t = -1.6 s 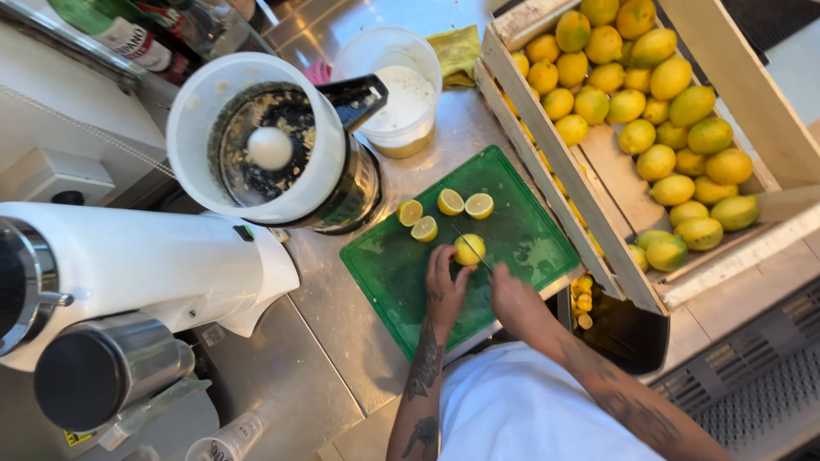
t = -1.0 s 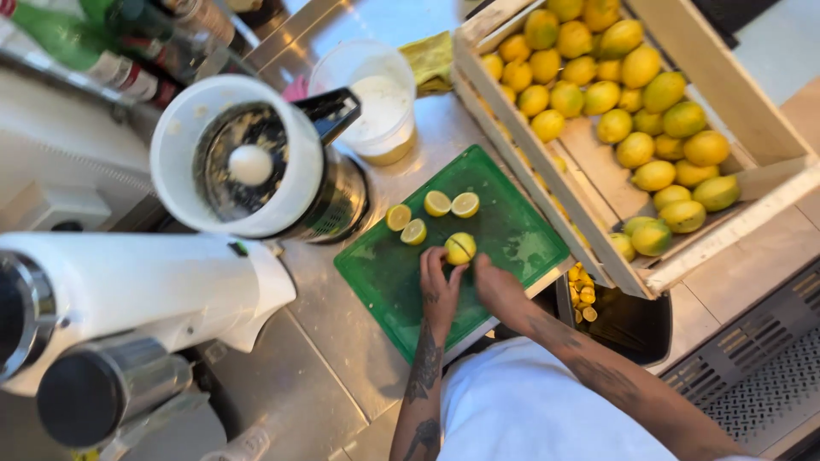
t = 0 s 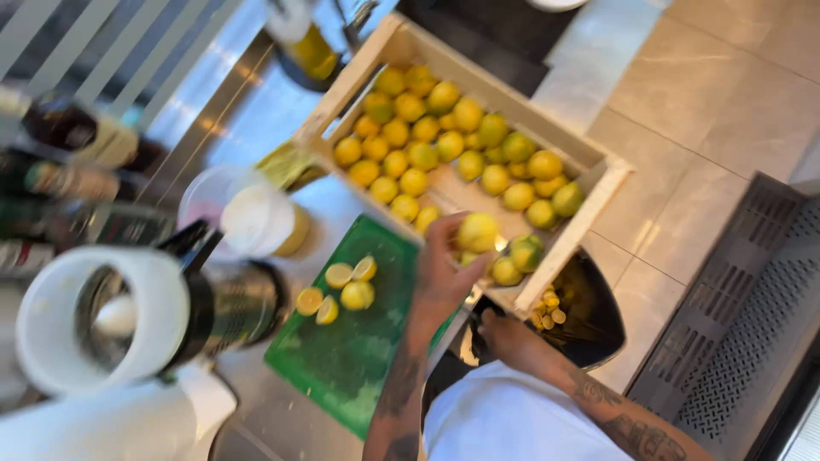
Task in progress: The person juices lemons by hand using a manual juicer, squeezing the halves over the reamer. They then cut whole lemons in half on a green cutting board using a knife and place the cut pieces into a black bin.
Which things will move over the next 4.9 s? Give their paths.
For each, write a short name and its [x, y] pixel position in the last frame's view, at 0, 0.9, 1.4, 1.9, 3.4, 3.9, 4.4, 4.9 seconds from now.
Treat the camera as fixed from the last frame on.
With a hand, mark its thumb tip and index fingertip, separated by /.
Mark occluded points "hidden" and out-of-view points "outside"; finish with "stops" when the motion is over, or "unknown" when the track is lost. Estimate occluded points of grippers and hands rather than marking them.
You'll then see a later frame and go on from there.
black-handled knife: [471, 320] [352, 350] [335, 347] [344, 342] [444, 315] [425, 321] [425, 319] [447, 353]
yellow lemon: [477, 232] [328, 344] [334, 339] [339, 339] [333, 335] stops
deep yellow lemon: hidden hidden hidden hidden [411, 304] [421, 300] [421, 298] [393, 266]
left hand: [488, 254]/[463, 219] [331, 360]/[313, 353] [334, 356]/[319, 349] [338, 357]/[323, 351] [399, 321]/[376, 299] [406, 316]/[395, 297] [409, 316]/[396, 299] [413, 278]/[421, 261]
right hand: [481, 336]/[487, 332] [372, 368]/[376, 364] [346, 354]/[361, 363] [360, 356]/[360, 353] [454, 352]/[465, 350] [433, 348]/[439, 339] [444, 355]/[444, 344] [450, 350]/[454, 349]

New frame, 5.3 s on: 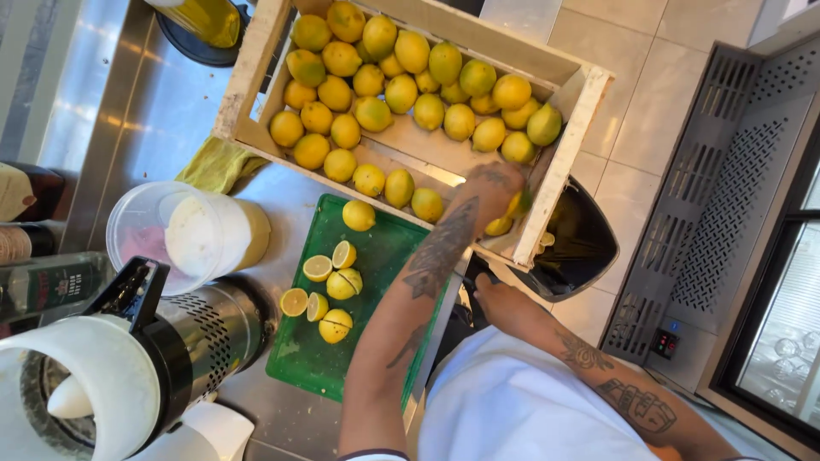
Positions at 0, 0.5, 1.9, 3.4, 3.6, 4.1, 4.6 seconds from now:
black-handled knife: [468, 284] [454, 273] [430, 261] [419, 275] [419, 292] [416, 292] [409, 275]
green-yellow lemon: [516, 201] [414, 265] [417, 260] [380, 228] stops
yellow lemon: [369, 179] [369, 179] [369, 179] [389, 284] [393, 282] [397, 273] [403, 269]
left hand: [509, 188]/[513, 176] [427, 280]/[398, 260] [422, 276]/[401, 262] [402, 294]/[380, 284] [403, 293]/[383, 284] [407, 288]/[387, 276] [412, 285]/[390, 277]
right hand: [475, 294]/[486, 296] [467, 301]/[483, 301] [443, 292]/[445, 262] [441, 305]/[456, 304] [433, 315]/[447, 313] [443, 320]/[440, 305] [437, 286]/[431, 290]

